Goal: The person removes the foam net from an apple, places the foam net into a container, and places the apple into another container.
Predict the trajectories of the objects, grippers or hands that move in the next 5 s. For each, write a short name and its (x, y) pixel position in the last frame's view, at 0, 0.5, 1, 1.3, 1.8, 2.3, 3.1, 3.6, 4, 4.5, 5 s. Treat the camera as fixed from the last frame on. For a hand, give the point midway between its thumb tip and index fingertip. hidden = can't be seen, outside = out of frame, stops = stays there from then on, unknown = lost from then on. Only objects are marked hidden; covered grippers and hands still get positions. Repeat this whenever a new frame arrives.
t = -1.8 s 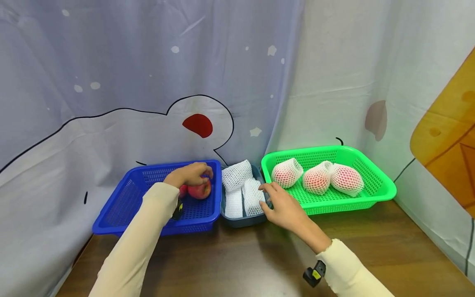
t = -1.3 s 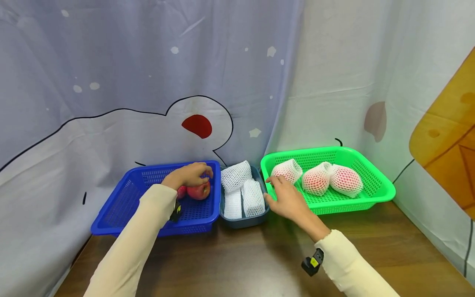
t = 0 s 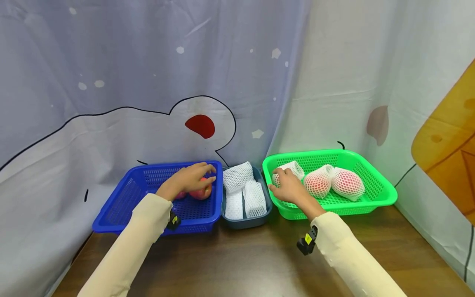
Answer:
white foam net: (291, 170) (290, 170) (292, 169) (290, 169) (283, 173) (283, 173) (284, 175) stops
left hand: (216, 176) (217, 177) (217, 179) (220, 182) (222, 186) (227, 188) (228, 199) (227, 207) (227, 214) (227, 219) (229, 223)
right hand: (271, 178) (273, 175) (274, 172) (273, 171) (275, 169) (279, 169) (282, 165) (282, 166) (282, 166) (283, 167) (279, 170)

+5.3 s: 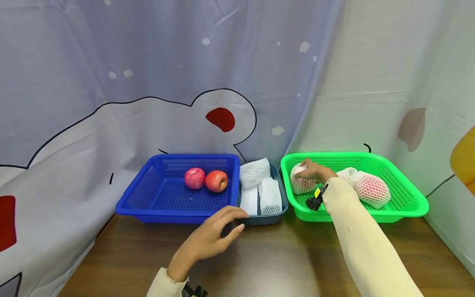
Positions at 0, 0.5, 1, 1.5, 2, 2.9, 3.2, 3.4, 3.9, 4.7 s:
white foam net: (303, 179) (304, 181) (304, 183) (305, 184) (304, 187) (307, 187) (307, 186) (307, 187) (306, 189) (308, 185)
left hand: (245, 221) (246, 223) (248, 227) (249, 230) (250, 234) (250, 236) (249, 237) stops
right hand: (296, 171) (298, 174) (304, 170) (306, 168) (299, 179) (303, 175) stops

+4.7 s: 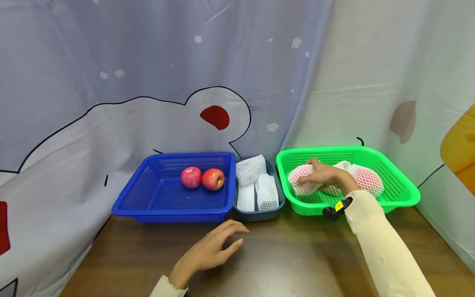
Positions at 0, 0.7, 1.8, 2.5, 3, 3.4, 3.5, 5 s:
pink-red apple: (302, 179) (297, 176) (289, 187) (284, 204) (277, 217) (275, 225) (273, 228) (263, 237)
white foam net: (304, 180) (299, 176) (291, 188) (285, 205) (278, 218) (275, 226) (273, 229) (264, 237)
right hand: (300, 173) (295, 170) (288, 181) (282, 199) (275, 213) (273, 220) (272, 223) (267, 235)

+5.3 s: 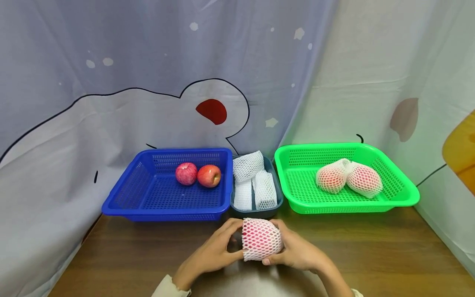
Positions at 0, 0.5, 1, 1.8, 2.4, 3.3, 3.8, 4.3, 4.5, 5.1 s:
pink-red apple: (260, 239) (256, 241) (255, 239) (253, 239) (248, 237) (244, 236) (240, 235) (239, 238) stops
white foam net: (261, 239) (258, 241) (258, 239) (259, 238) (261, 235) (268, 232) (271, 230) (274, 228) (275, 226) (275, 222)
right hand: (264, 238) (261, 239) (260, 236) (262, 238) (267, 236) (273, 230) (277, 225) (281, 219) (283, 216) (284, 208)

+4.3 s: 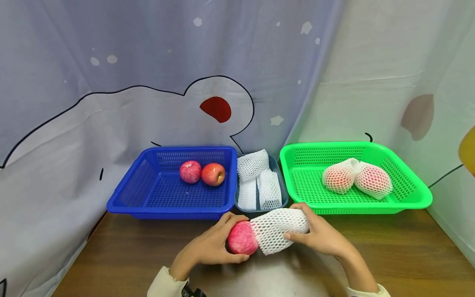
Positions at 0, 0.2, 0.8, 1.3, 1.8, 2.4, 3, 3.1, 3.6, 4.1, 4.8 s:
pink-red apple: (243, 238) (242, 239) (240, 238) (241, 240) (239, 238) (237, 239) (233, 237) (232, 237) (228, 236) (225, 235) (221, 231)
white foam net: (278, 229) (279, 227) (280, 223) (277, 219) (275, 209) (267, 198) (265, 195) (264, 194) (262, 193) (259, 191) (257, 190)
left hand: (248, 237) (246, 238) (246, 237) (246, 238) (244, 237) (242, 239) (239, 237) (238, 237) (235, 234) (232, 236) (229, 231)
right hand: (286, 220) (288, 216) (289, 208) (286, 205) (282, 198) (270, 184) (270, 174) (269, 174) (266, 172) (263, 170) (262, 171)

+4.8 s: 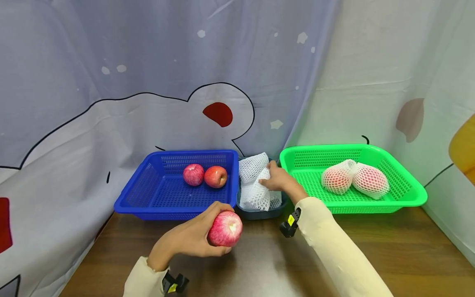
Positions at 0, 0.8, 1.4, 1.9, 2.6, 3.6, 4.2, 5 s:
pink-red apple: (225, 229) (223, 226) (218, 223) (215, 216) (218, 212) (214, 200) (211, 193) (210, 187)
left hand: (232, 229) (231, 226) (225, 222) (223, 215) (224, 211) (224, 199) (223, 193) (219, 187)
right hand: (263, 173) (265, 173) (264, 172) (262, 175) (262, 178) (262, 177) (263, 183) (264, 190)

